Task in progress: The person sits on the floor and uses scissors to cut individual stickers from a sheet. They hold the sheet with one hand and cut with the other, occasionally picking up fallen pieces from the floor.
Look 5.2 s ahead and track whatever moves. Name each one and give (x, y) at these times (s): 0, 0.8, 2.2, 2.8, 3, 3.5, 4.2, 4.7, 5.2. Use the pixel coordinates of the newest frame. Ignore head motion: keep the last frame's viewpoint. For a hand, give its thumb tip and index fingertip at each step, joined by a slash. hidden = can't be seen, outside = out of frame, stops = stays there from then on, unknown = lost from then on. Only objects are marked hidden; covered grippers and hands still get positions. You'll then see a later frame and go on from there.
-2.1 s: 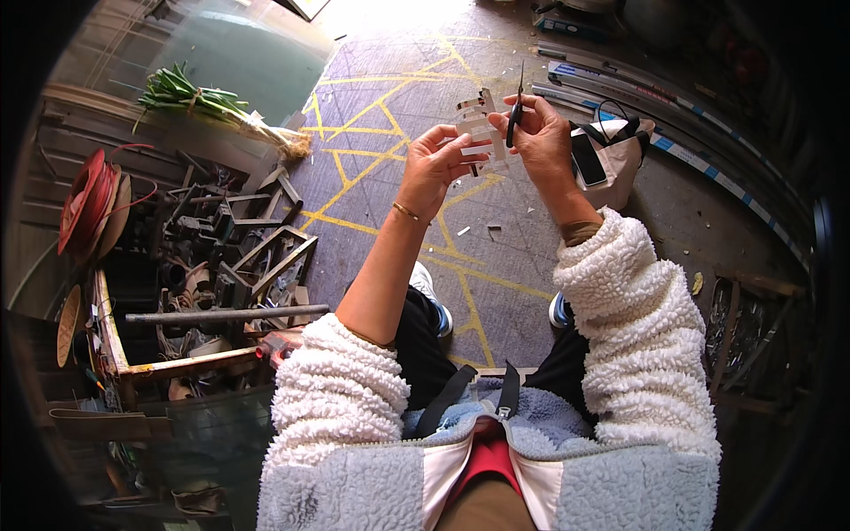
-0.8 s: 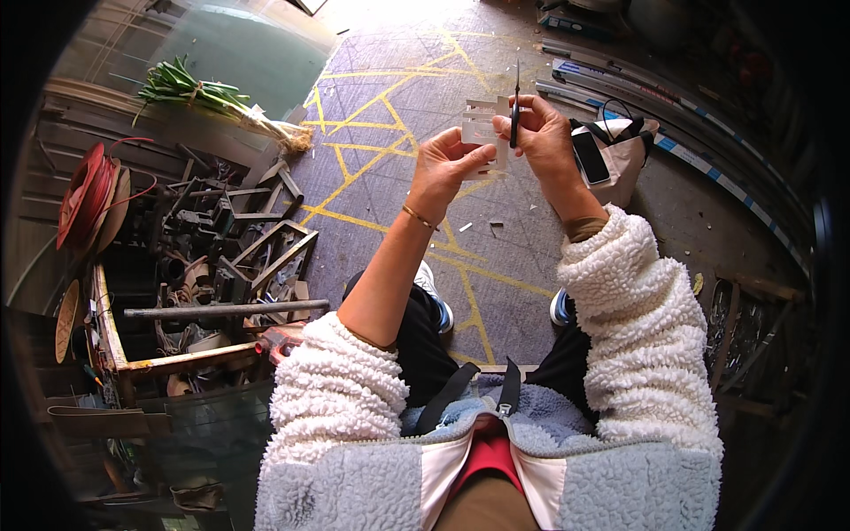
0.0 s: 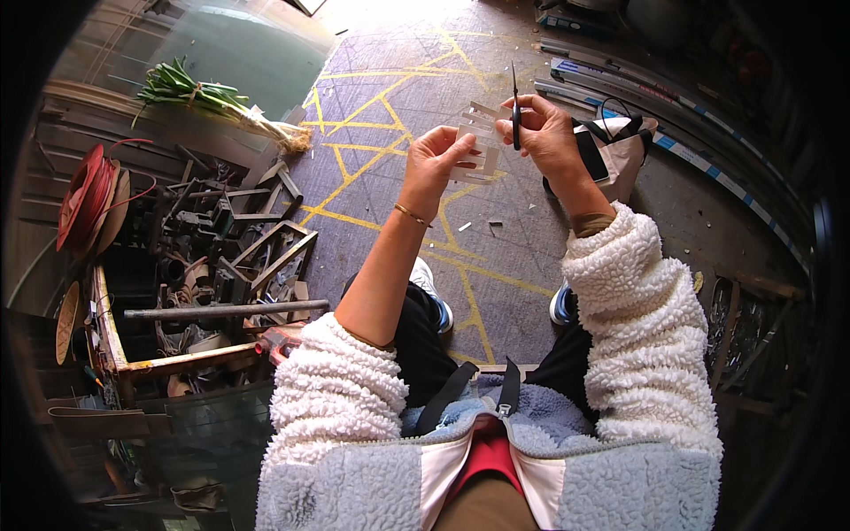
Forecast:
slit printed sticker sheet: (478, 141) (473, 148) (474, 112) (481, 107) (484, 107) (479, 116) (476, 122) stops
black-handled scissors: (515, 110) (516, 111) (542, 97) (542, 97) (539, 97) (536, 99) (533, 104) stops
left hand: (471, 137)/(474, 141) (464, 140)/(468, 138) (476, 137)/(461, 104) (477, 138)/(452, 93) (474, 134)/(437, 98) (468, 131)/(466, 120) (449, 119)/(459, 114) stops
right hand: (494, 121)/(502, 109) (497, 125)/(502, 110) (523, 100)/(527, 90) (519, 105)/(529, 92) (517, 108)/(526, 91) (514, 113)/(523, 97) (512, 116)/(519, 103) stops

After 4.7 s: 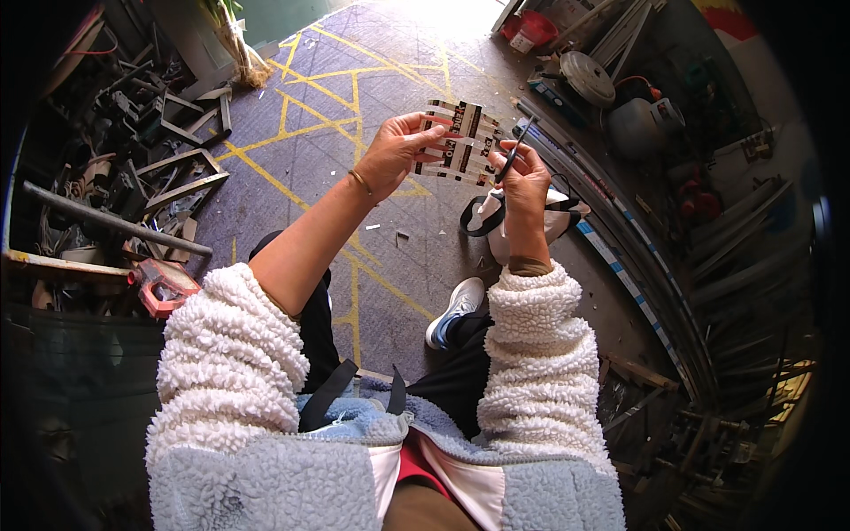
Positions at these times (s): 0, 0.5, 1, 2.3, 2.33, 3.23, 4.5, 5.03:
black-handled scissors: (515, 151) (512, 152) (511, 153) (464, 163) (463, 163) (460, 165) stops
left hand: (443, 127)/(452, 126) (436, 122)/(445, 123) (430, 115)/(442, 117) (442, 137)/(439, 133) stops
right hand: (491, 152)/(502, 145) (492, 151)/(502, 143) (488, 154)/(500, 144) (454, 161)/(456, 167) (455, 160)/(456, 167) (452, 164)/(455, 171) (454, 164)/(454, 169) (448, 167)/(448, 172)

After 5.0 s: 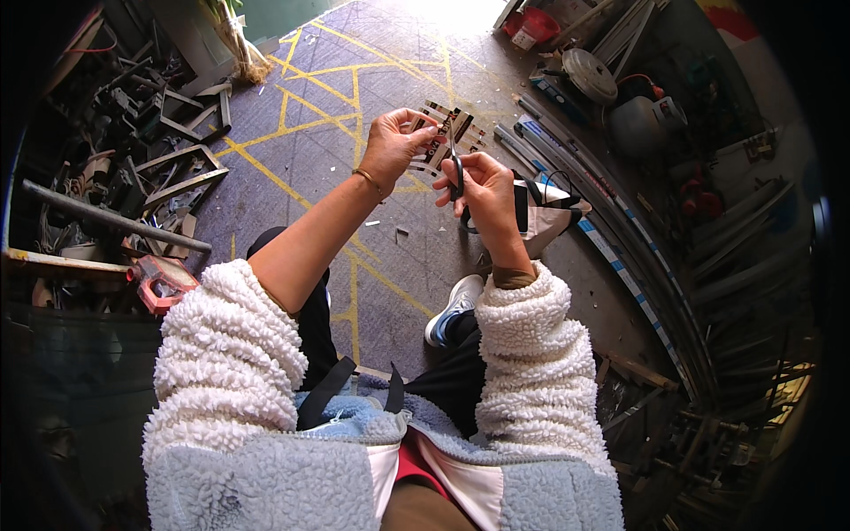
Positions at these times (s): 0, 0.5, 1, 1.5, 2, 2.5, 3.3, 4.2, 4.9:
slit printed sticker sheet: (448, 138) (441, 132) (446, 132) (443, 129) (443, 129) (444, 127) (424, 112) (407, 107) (412, 118)
left hand: (438, 127)/(436, 124) (431, 119)/(431, 117) (432, 120)/(432, 119) (427, 117)/(429, 115) (427, 117)/(432, 116) (424, 115)/(429, 112) (392, 97)/(408, 94) (376, 94)/(389, 91) (386, 101)/(395, 97)

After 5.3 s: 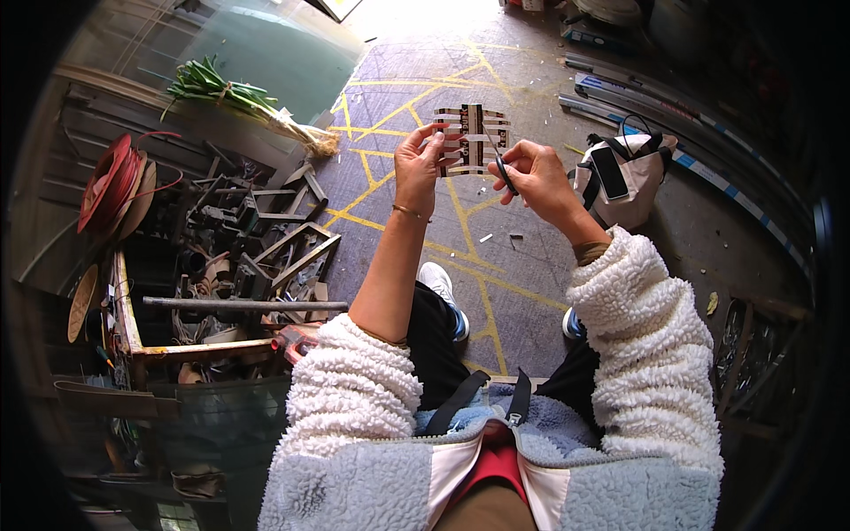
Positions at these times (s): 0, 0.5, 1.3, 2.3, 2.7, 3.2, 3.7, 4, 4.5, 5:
slit printed sticker sheet: (471, 139) (449, 133) (454, 125) (450, 113) (447, 109) (449, 98) (420, 101) (428, 107) (438, 112) (448, 113)
black-handled scissors: (501, 165) (493, 176) (488, 177) (487, 169) (488, 169) (514, 149) (484, 141) (485, 141) (496, 164) (498, 165)
left hand: (441, 133)/(448, 126) (416, 133)/(423, 124) (419, 133)/(426, 124) (449, 137)/(447, 135) (450, 136)/(442, 130) (440, 132)/(434, 132) (411, 132)/(411, 125) (409, 130)/(421, 124) (447, 137)/(437, 128) (464, 135)/(457, 129)
right hand: (492, 166)/(503, 169) (486, 175)/(491, 177) (485, 179)/(489, 179) (493, 178)/(495, 169) (493, 179)/(497, 173) (518, 157)/(516, 148) (485, 166)/(496, 155) (484, 166)/(498, 155) (492, 173)/(505, 166) (497, 173)/(499, 166)

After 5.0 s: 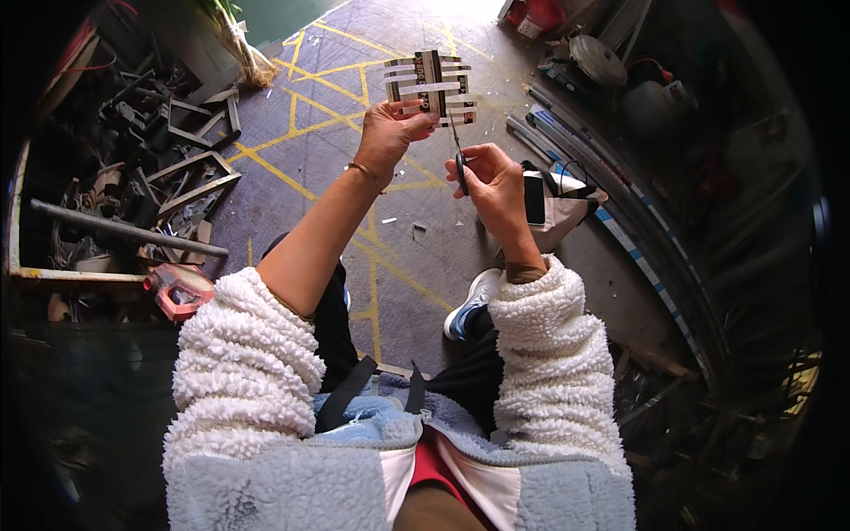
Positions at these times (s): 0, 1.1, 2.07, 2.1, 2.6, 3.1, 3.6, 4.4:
left hand: (436, 115)/(430, 106) (444, 121)/(440, 115) (438, 114)/(448, 113) (439, 113)/(449, 113) (439, 113)/(451, 113) (442, 114)/(457, 109) (427, 101)/(431, 99) (441, 111)/(445, 113)

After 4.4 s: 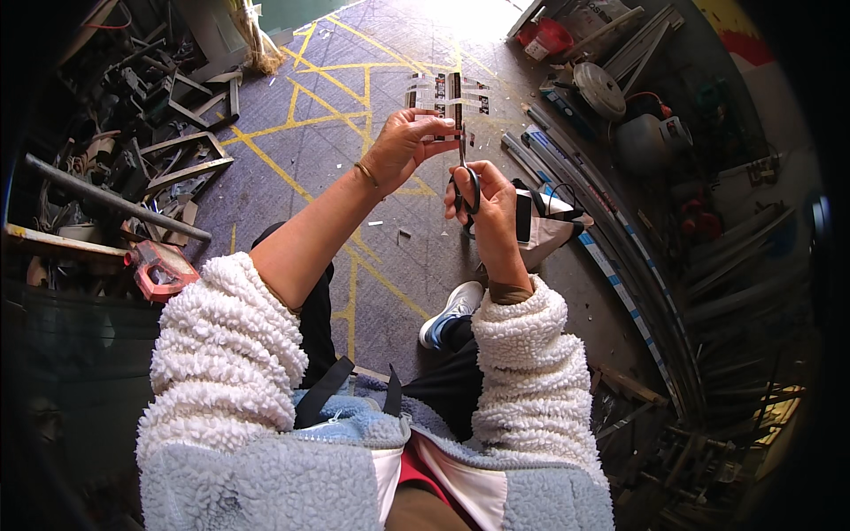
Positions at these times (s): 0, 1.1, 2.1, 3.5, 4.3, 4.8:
slit printed sticker sheet: (448, 105) (436, 104) (477, 135) (458, 123) (458, 125) (470, 134)
black-handled scissors: (462, 167) (464, 168) (531, 160) (480, 167) (483, 169) (487, 165)
left hand: (448, 121)/(451, 123) (439, 114)/(445, 130) (473, 176)/(466, 179) (444, 127)/(444, 126) (448, 132)/(447, 128) (454, 136)/(455, 136)
right hand: (459, 170)/(457, 174) (471, 169)/(455, 178) (517, 160)/(524, 152) (473, 170)/(465, 167) (473, 169)/(468, 174) (482, 166)/(473, 171)

